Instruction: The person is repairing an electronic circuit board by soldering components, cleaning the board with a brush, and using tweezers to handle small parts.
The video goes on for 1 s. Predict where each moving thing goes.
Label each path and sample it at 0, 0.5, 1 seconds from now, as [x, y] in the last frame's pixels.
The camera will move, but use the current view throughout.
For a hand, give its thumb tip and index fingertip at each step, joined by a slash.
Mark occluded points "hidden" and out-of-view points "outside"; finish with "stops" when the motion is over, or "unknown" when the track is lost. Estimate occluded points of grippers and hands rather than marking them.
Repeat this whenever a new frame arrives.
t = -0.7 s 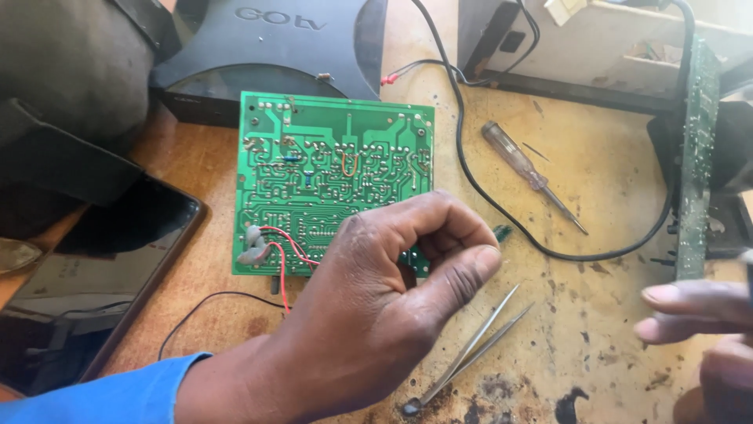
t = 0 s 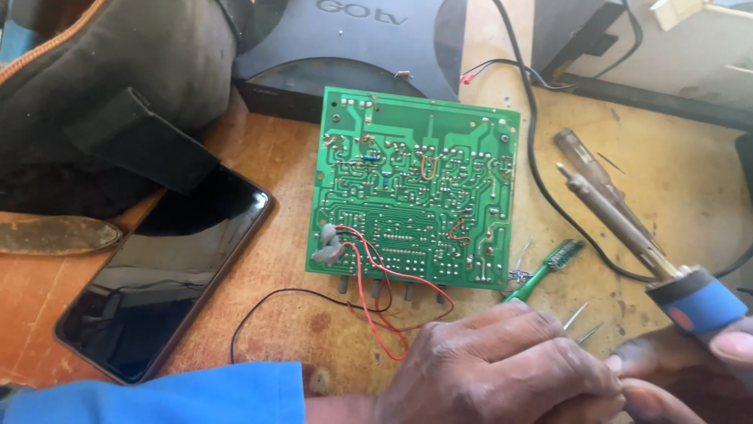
soldering iron with blue handle: [661, 269] [687, 280] [718, 295]
left hand: [616, 384]/[613, 380] [594, 388]/[597, 383] [598, 378]/[599, 374]

